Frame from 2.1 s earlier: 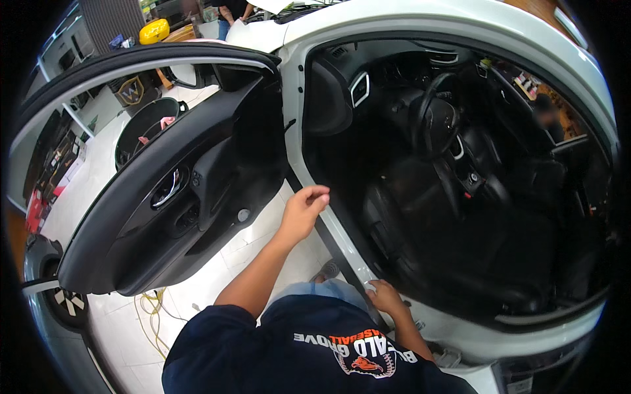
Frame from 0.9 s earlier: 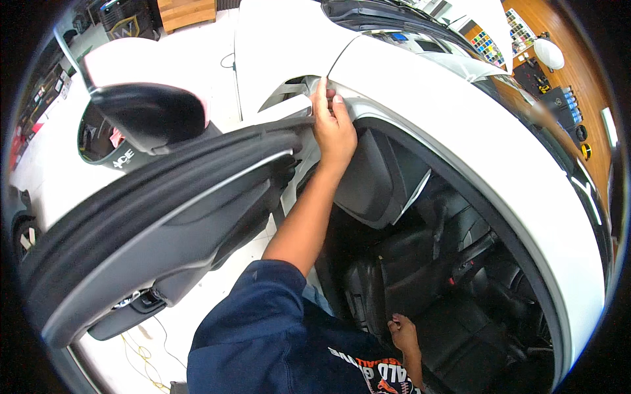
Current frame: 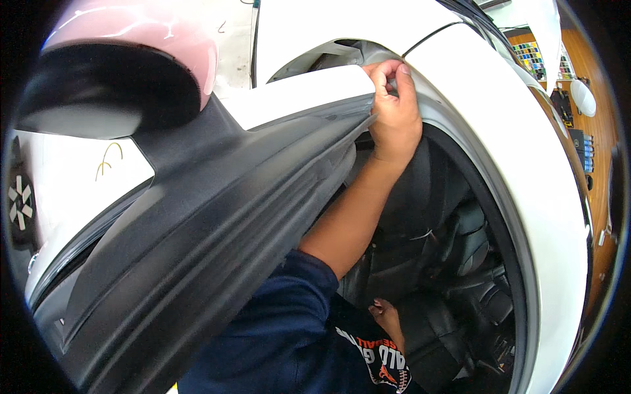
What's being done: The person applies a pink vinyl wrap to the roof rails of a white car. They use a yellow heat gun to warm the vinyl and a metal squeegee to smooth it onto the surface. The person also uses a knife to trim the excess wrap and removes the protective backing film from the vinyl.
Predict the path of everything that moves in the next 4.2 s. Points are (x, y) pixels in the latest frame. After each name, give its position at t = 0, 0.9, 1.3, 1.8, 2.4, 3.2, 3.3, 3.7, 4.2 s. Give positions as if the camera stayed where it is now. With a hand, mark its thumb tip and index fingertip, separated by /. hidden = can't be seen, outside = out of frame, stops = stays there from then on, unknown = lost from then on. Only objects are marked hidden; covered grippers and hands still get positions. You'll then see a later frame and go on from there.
left hand: (406, 67)/(401, 66) (403, 71)/(395, 71) (394, 69)/(387, 65) (402, 81)/(393, 61) (400, 71)/(386, 51) (400, 71)/(390, 61) (398, 72)/(391, 64) (387, 176)/(377, 173) (190, 298)/(186, 298)
right hand: (372, 307)/(376, 301) (370, 303)/(375, 297) (369, 304)/(373, 299) (364, 306)/(368, 301) (358, 311)/(362, 306) (359, 309)/(362, 304) (357, 310)/(359, 305) (348, 297)/(350, 291) (302, 301)/(306, 293)

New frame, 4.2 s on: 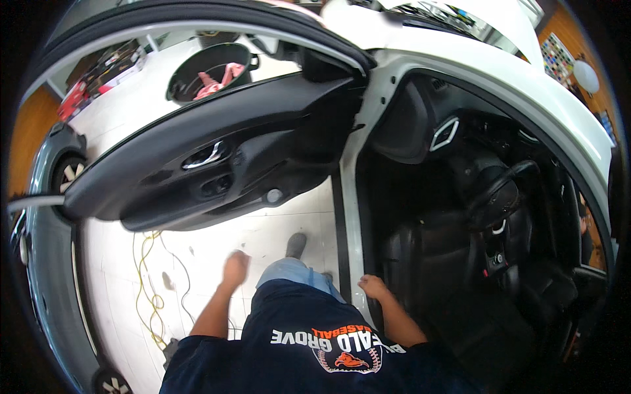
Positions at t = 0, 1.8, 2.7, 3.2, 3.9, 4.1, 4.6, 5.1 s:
white front car door: (222, 158) hidden outside outside stops
right hand: (358, 283)/(361, 279) (284, 388)/(287, 389) outside outside outside outside unknown

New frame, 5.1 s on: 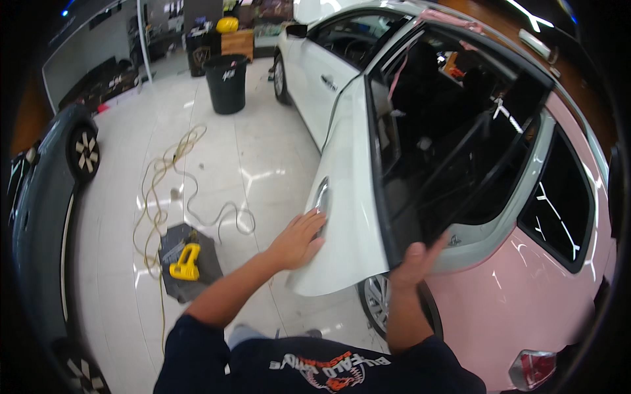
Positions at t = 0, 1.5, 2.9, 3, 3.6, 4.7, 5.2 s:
white rear car door: (360, 192) (260, 158) (239, 150) stops
yellow heat gun: (185, 264) (185, 264) (355, 361) (365, 370) (341, 343) (350, 346) (350, 346)
black plastic step stool: (189, 262) (189, 262) (257, 279) (268, 281) (305, 279) stops
yellow-black screwdriver with slim metal tool: (187, 242) (187, 242) (187, 242) (187, 242) (187, 242) (293, 251) (409, 188)
left hand: (322, 243)/(323, 221) (141, 158)/(136, 143) (258, 299)/(252, 294) (272, 301)/(266, 296) (303, 309)/(298, 311) (296, 257)/(294, 257) (409, 192)/(413, 189)
right hand: (413, 246)/(445, 227) (235, 279)/(237, 271) (363, 372)/(371, 368) (369, 382)/(377, 379) (333, 352)/(338, 356) (325, 307)/(337, 310) (307, 341)/(308, 345)

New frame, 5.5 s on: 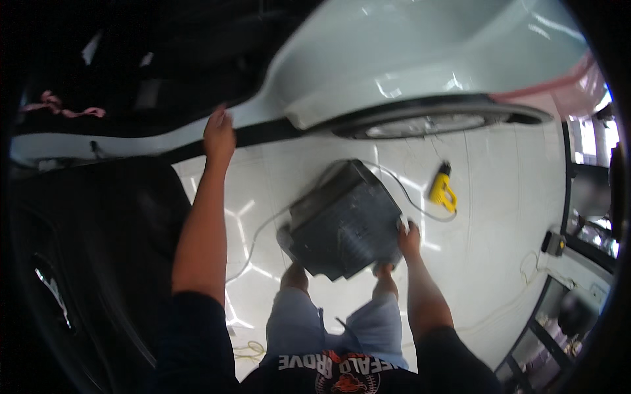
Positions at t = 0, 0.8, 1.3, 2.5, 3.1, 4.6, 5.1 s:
black plastic step stool: (343, 225) (355, 244) (431, 237) (375, 210) (299, 200) (316, 174) (316, 174)
left hand: (228, 114)/(224, 106) (285, 286)/(296, 274) (434, 264)/(412, 249) (318, 254)/(322, 240) (248, 209)/(258, 201) (95, 174)/(100, 169) unknown
right hand: (400, 223)/(409, 220) (447, 239)/(430, 238) (499, 274)/(490, 264) (477, 251)/(463, 241) (392, 201)/(388, 201) (433, 279)/(430, 269) (414, 285)/(410, 273)

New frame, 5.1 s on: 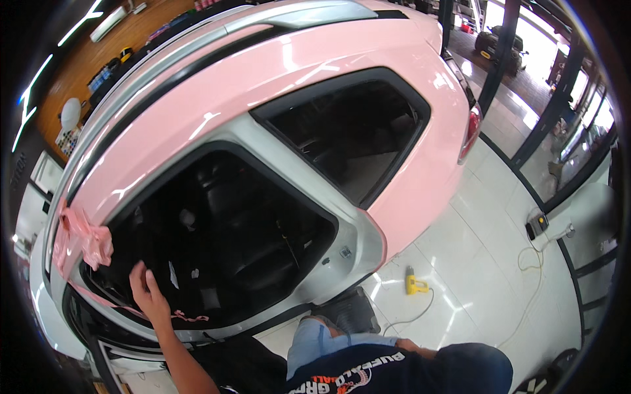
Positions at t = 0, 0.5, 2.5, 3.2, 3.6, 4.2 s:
snap-off utility knife: hidden hidden (141, 238) (81, 254) (84, 254) (76, 259)
crumpled excess pink vinyl: (87, 239) (87, 239) (64, 254) (57, 270) (54, 289) (54, 289)
left hand: (148, 272)/(143, 263) (181, 204)/(162, 184) (75, 258)/(66, 258) (59, 282)/(55, 282) (83, 291)/(85, 286) (31, 233)/(37, 235)
right hand: (389, 348)/(389, 344) (374, 329)/(376, 328) (151, 249)/(153, 249) (86, 256)/(92, 252) (87, 255)/(99, 258) (85, 251)/(83, 249)

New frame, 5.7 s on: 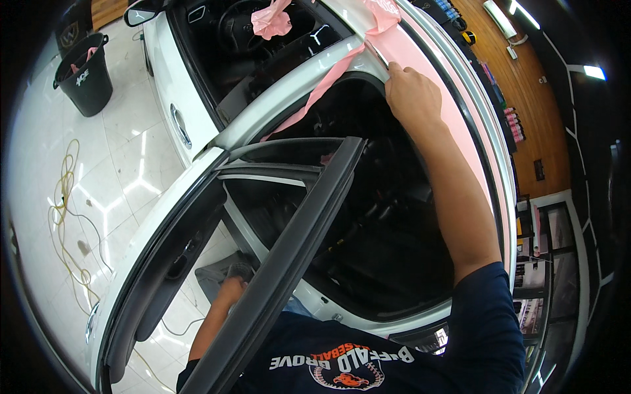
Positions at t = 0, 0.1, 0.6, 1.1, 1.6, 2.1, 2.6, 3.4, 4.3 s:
snap-off utility knife: (379, 55) (381, 59) (410, 99) (436, 141) (455, 184) (465, 220) (472, 247) (475, 287) (472, 316)
left hand: (246, 284)/(241, 282) (246, 284)/(241, 283) (248, 289)/(244, 288) (253, 294)/(248, 290) (257, 301)/(253, 298) (259, 308)/(256, 305) (260, 309)/(258, 307) (261, 311)/(256, 308) (271, 312)/(266, 308)
right hand: (395, 79)/(397, 77) (398, 84)/(400, 81) (424, 123)/(427, 117) (448, 170)/(450, 161) (461, 213)/(464, 199) (468, 245)/(472, 233) (473, 270)/(477, 259) (474, 305)/(478, 295) (470, 329)/(475, 321)

